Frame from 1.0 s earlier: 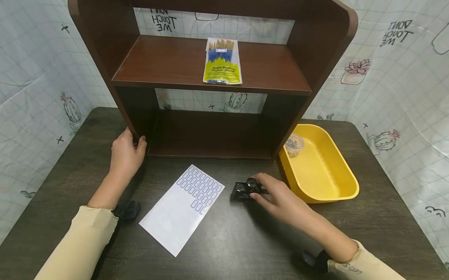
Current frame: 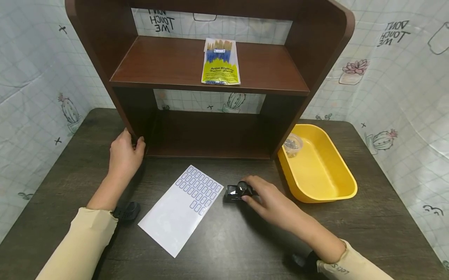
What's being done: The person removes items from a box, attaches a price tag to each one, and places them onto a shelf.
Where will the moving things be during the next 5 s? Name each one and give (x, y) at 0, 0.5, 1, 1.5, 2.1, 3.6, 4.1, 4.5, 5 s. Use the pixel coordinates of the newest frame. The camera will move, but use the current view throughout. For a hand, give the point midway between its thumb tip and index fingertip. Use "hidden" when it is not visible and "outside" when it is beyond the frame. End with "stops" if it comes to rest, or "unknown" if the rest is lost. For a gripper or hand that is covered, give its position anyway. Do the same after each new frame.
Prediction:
white sheet of blue-bordered labels: (181, 209) (181, 209) (181, 209) (182, 210) (182, 206) (208, 189) (208, 185) (204, 189) (203, 188)
small blue-bordered price sticker: (193, 205) (193, 205) (193, 205) (193, 205) (192, 205) (218, 194) stops
left hand: (149, 136) (151, 145) (173, 173) (189, 187) (193, 184) (217, 191) (220, 186) stops
right hand: (249, 191) (249, 191) (248, 191) (248, 191) (245, 193) (247, 165) (235, 181) (231, 190) (232, 193)

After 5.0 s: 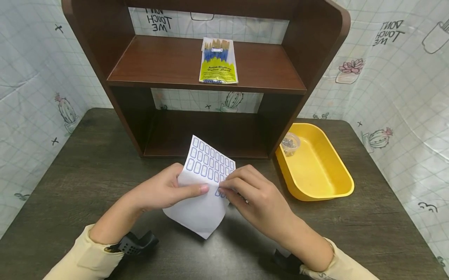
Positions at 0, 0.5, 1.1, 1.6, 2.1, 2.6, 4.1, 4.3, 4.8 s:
white sheet of blue-bordered labels: (201, 187) (202, 182) (185, 186) (175, 202) (173, 199) (172, 200) stops
small blue-bordered price sticker: (218, 193) (214, 190) (229, 188) (237, 189) (240, 197) (239, 198) (239, 202) stops
left hand: (219, 184) (214, 176) (197, 179) (191, 187) (180, 182) (179, 184) (203, 182) (212, 185) (232, 191)
right hand: (230, 191) (229, 193) (240, 191) (251, 190) (253, 199) (254, 201) (251, 206) (249, 206) (247, 205)

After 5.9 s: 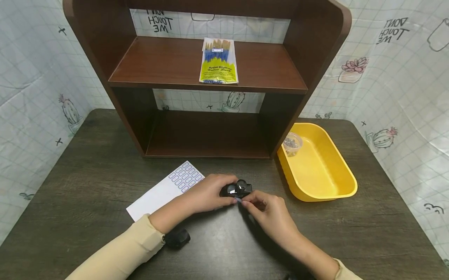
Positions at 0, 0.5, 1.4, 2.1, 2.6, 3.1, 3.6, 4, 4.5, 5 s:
left hand: (245, 195) (244, 195) (244, 195) (246, 194) (246, 194) (235, 189) (180, 152) (145, 140) (142, 125) (144, 128)
right hand: (249, 203) (250, 203) (250, 193) stops

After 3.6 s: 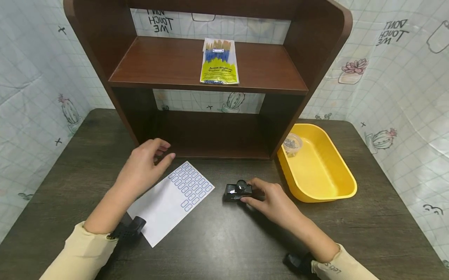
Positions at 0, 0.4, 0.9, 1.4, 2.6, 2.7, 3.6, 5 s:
black ink bottle: (239, 191) (238, 191) (238, 190) (238, 191) (197, 155) (196, 152) (187, 143) (184, 143)
small blue-bordered price sticker: (238, 198) (238, 198) (237, 197) (237, 198) (196, 160) (194, 157) (186, 148) (184, 148)
left hand: (180, 152) (145, 141) (142, 125) stops
right hand: (250, 194) (249, 194) (249, 194) (249, 194) (211, 155) (209, 152) (201, 143) (200, 144)

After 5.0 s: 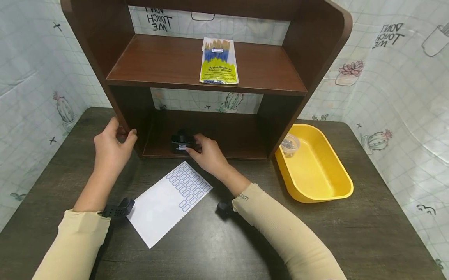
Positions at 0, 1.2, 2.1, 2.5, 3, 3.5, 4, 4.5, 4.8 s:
small clear tub of pins: (289, 145) (289, 145) (289, 145) (289, 145) (291, 144) (290, 142) (294, 138) (301, 134) (299, 140)
right hand: (198, 143) (260, 158) (300, 131) (296, 135) (293, 141) (294, 141) (300, 136) (310, 134) (308, 140)

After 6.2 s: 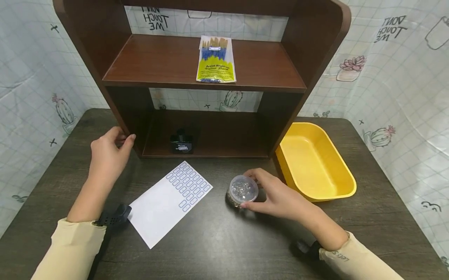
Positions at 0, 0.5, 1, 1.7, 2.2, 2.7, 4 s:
white sheet of blue-bordered labels: (170, 202) (170, 202) (170, 204) (170, 204) (174, 202) (196, 205) (205, 198)
left hand: (140, 135) (164, 170) (175, 188) (178, 188) (184, 189) (200, 193) (212, 201)
right hand: (251, 192) (244, 194) (243, 195) (242, 192) (240, 185) (234, 185) (244, 179)

